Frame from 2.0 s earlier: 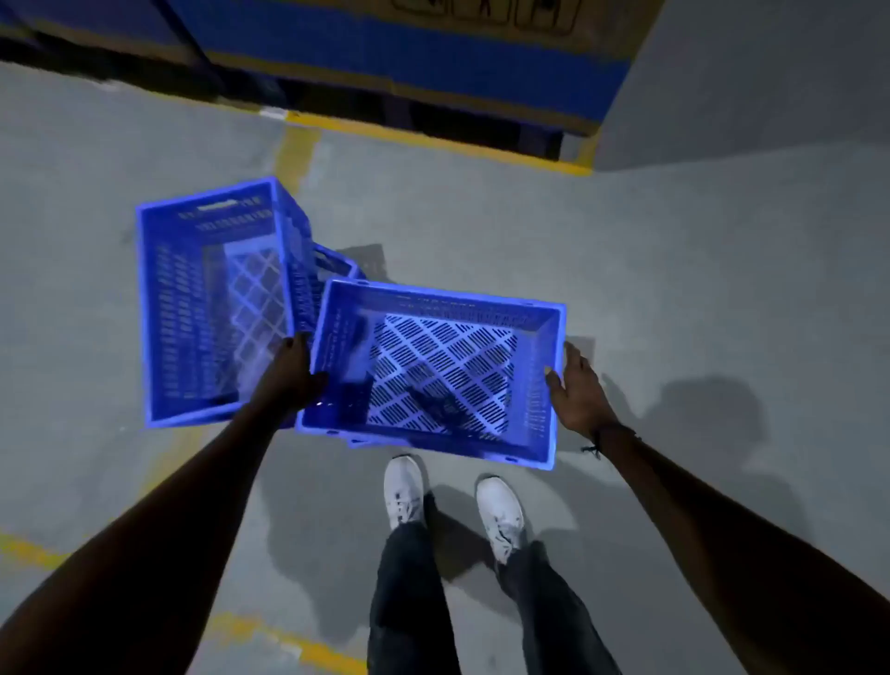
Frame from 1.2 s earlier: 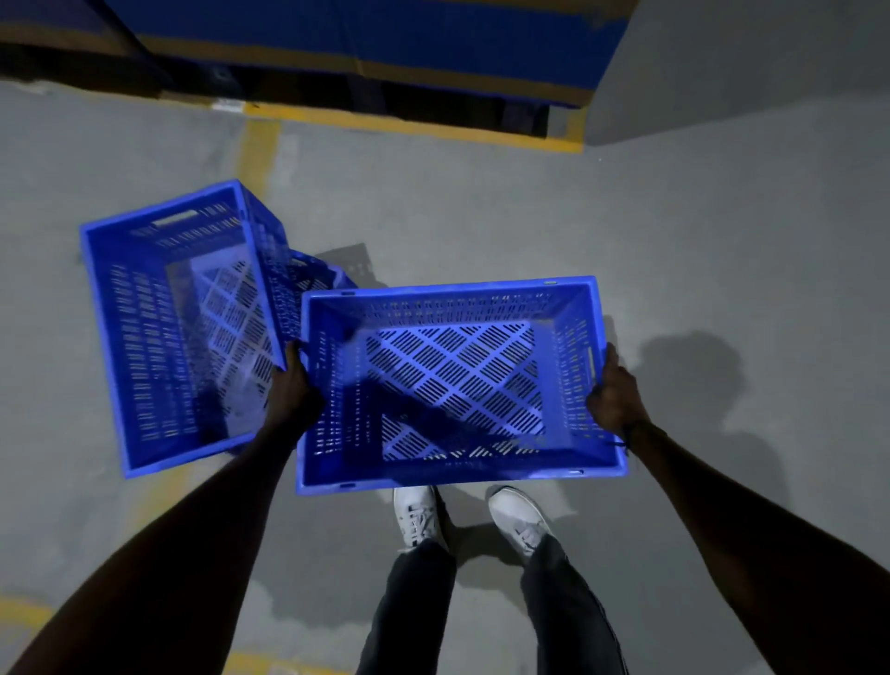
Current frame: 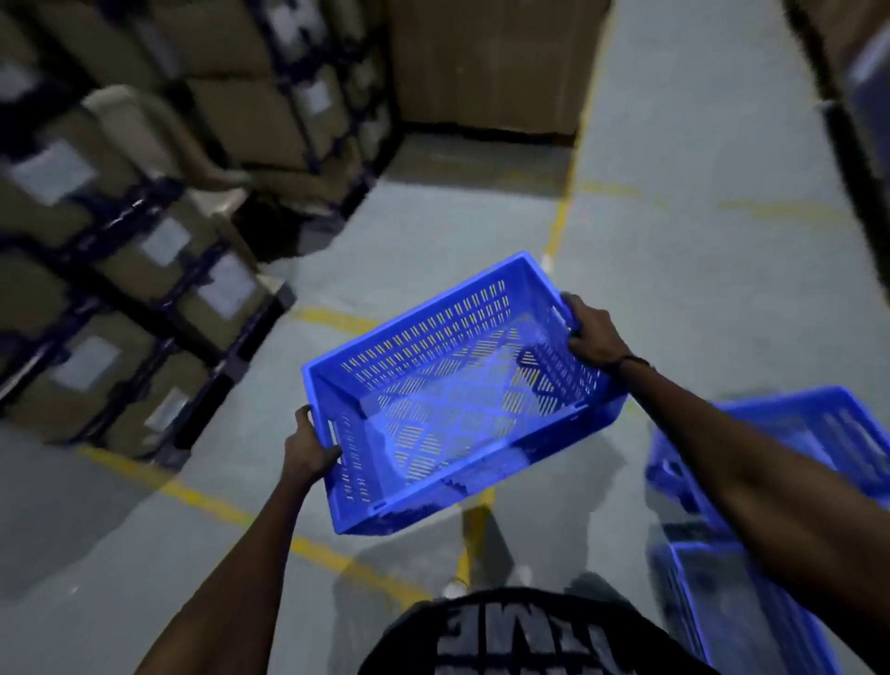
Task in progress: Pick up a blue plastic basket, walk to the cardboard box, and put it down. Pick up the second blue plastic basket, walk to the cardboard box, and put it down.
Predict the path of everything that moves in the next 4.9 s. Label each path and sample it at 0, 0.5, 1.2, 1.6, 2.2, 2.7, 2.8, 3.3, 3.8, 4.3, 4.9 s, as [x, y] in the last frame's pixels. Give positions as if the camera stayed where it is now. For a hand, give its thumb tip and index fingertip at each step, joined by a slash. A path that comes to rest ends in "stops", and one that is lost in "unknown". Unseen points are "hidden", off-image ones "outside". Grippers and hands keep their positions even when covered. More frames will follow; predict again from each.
blue plastic basket: [462, 397] [305, 368] [260, 358] [283, 383] [281, 389] [278, 386] [279, 386] [289, 383] stops
left hand: [347, 446]/[316, 414] [210, 450]/[176, 448] [200, 410]/[173, 415] [244, 434]/[222, 430] [275, 410]/[241, 437] [285, 411]/[242, 438] [284, 410]/[242, 438] [250, 358]/[214, 366] [209, 268]/[183, 257] [347, 289]/[353, 255] [586, 484]/[613, 445]
right hand: [571, 341]/[564, 302] [354, 271]/[336, 257] [282, 291]/[275, 282] [299, 331]/[295, 326] [308, 358]/[304, 336] [311, 364]/[303, 337] [311, 365]/[304, 337] [269, 319]/[268, 303] [271, 242]/[275, 223] [423, 305]/[451, 287] outside

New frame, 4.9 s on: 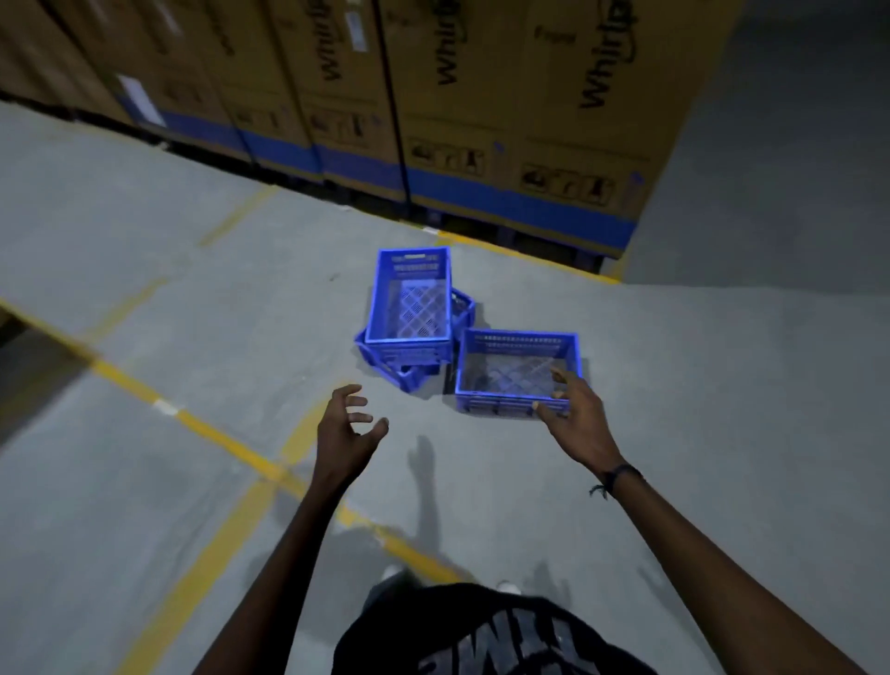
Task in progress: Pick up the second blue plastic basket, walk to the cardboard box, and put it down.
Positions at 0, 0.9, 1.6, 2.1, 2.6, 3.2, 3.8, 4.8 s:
blue plastic basket with grey base: [517, 373] [517, 373] [521, 369] [541, 366] [528, 330] [368, 394] [164, 627] outside
left hand: [387, 425]/[364, 393] [490, 354]/[467, 332] [467, 374]/[459, 368] [474, 357]/[469, 339] [454, 337]/[432, 317] [350, 552]/[297, 567] outside outside
right hand: [536, 406]/[553, 373] [582, 348]/[598, 327] [572, 377]/[579, 358] [596, 356]/[602, 344] [600, 304]/[592, 283] [380, 278]/[353, 273] [149, 459]/[90, 468] outside

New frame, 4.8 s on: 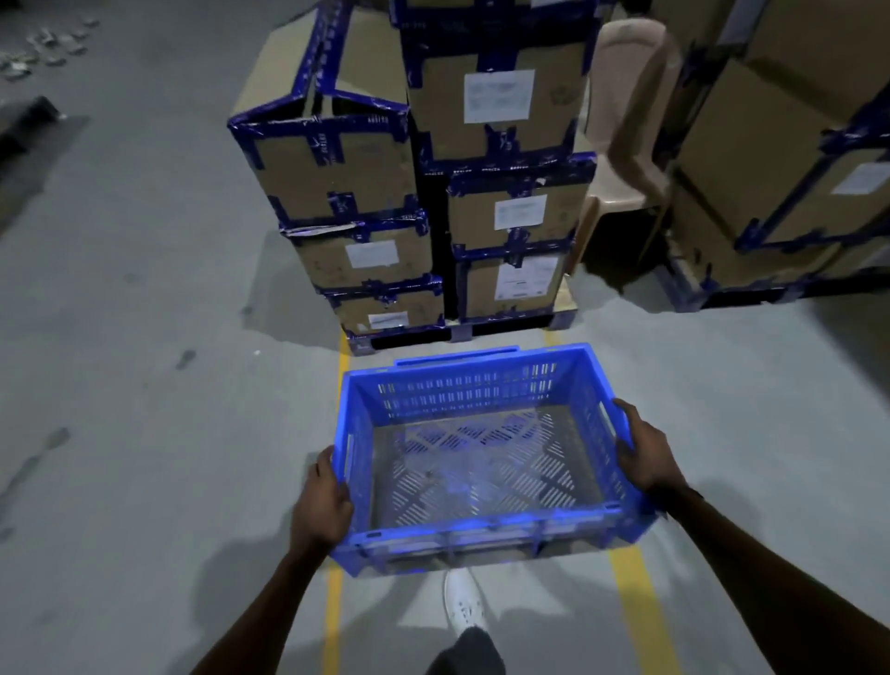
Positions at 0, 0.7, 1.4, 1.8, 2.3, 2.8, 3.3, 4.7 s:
blue plastic basket with grey base: [484, 459] [489, 400] [499, 379] [493, 376] [478, 369] [467, 365] [464, 371] [463, 373]
left hand: [345, 490]/[333, 454] [412, 428]/[403, 405] [469, 414]/[417, 386] [463, 412]/[411, 379] [451, 406]/[401, 373] [439, 398]/[388, 373] [433, 402]/[387, 379] [433, 415]/[386, 381]
right hand: [621, 446]/[616, 403] [560, 395]/[562, 373] [549, 379]/[563, 354] [536, 407]/[553, 369] [525, 399]/[545, 353] [511, 394]/[530, 346] [506, 402]/[530, 358] [505, 403]/[532, 356]

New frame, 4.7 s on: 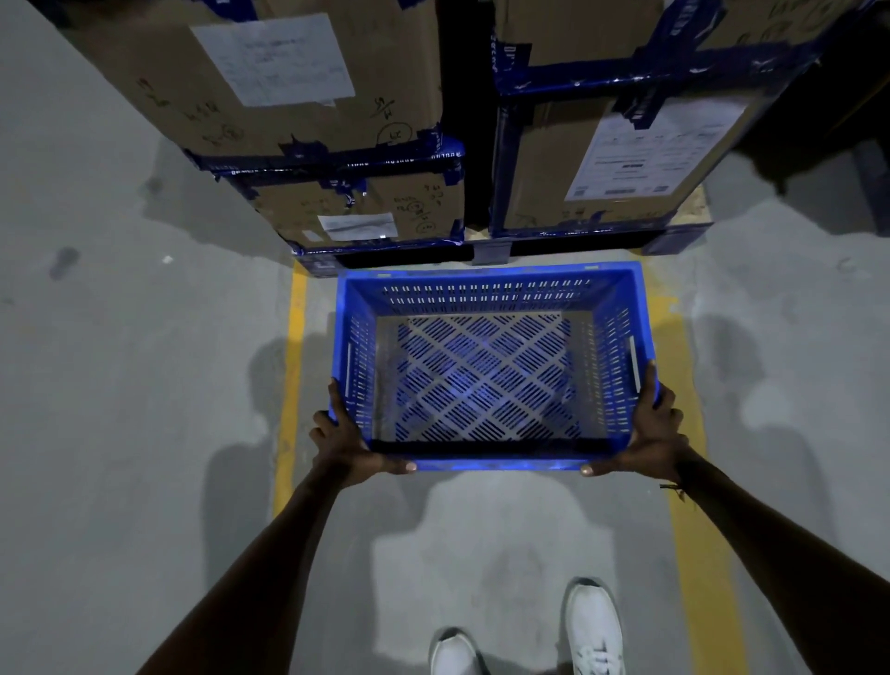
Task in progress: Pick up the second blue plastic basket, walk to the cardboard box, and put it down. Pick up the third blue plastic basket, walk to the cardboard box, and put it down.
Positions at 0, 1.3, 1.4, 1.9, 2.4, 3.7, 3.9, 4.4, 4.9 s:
blue plastic basket with grey base: [491, 369] [499, 345] stops
left hand: [418, 469]/[328, 378] [390, 465]/[322, 372] [373, 491]/[315, 387] unknown
right hand: [582, 473]/[655, 356] [607, 489]/[691, 383] [650, 541]/[739, 429] unknown

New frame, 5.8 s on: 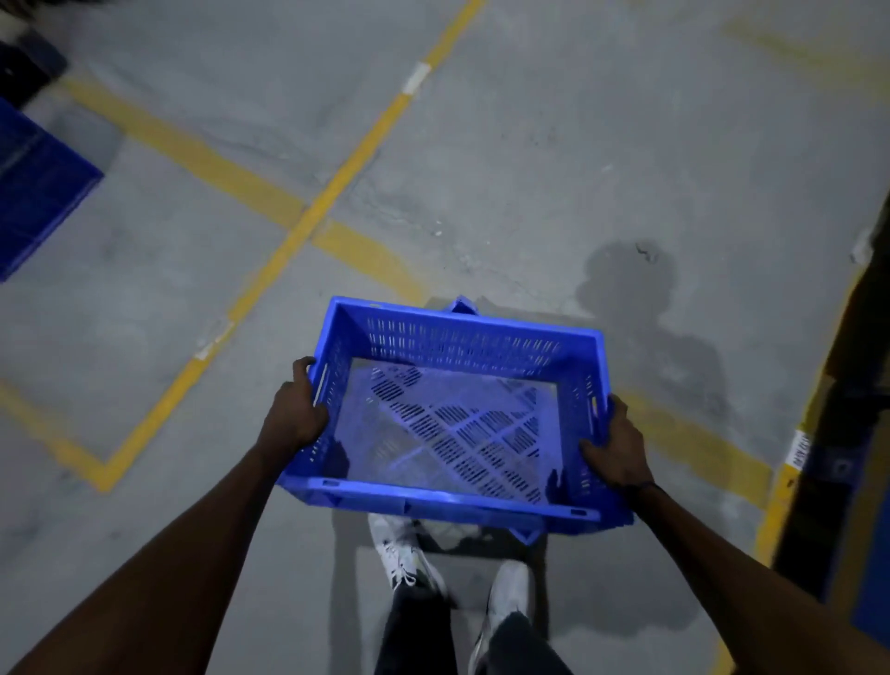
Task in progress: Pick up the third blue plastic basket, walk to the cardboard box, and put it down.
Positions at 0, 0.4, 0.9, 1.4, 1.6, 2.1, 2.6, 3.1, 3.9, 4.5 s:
blue plastic basket: [456, 418] [284, 434] outside outside outside outside outside outside outside outside
left hand: [324, 405]/[311, 364] [18, 477]/[4, 420] outside outside outside outside outside outside outside outside
right hand: [578, 441]/[603, 403] [440, 381]/[456, 316] outside outside outside outside outside outside outside outside

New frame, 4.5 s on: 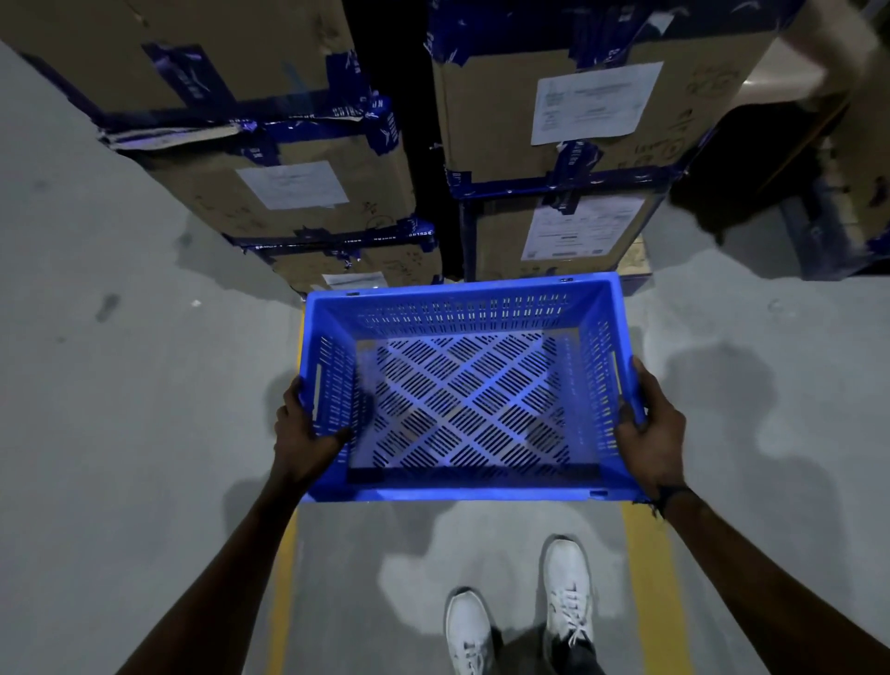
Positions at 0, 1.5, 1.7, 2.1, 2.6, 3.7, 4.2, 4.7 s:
blue plastic basket: [469, 392] [441, 388] [440, 389] [440, 393] [436, 399] [442, 428] [438, 403] [437, 375]
left hand: [360, 425]/[300, 381] [360, 501]/[276, 407] [364, 503]/[277, 407] [368, 505]/[277, 408] [364, 500]/[272, 410] [367, 500]/[276, 416] [365, 490]/[272, 412] [366, 490]/[280, 401]
right hand: [624, 401]/[633, 360] [528, 487]/[620, 394] [532, 487]/[628, 390] [527, 499]/[626, 391] [522, 496]/[620, 397] [528, 506]/[615, 413] [518, 494]/[618, 398] [522, 485]/[617, 396]

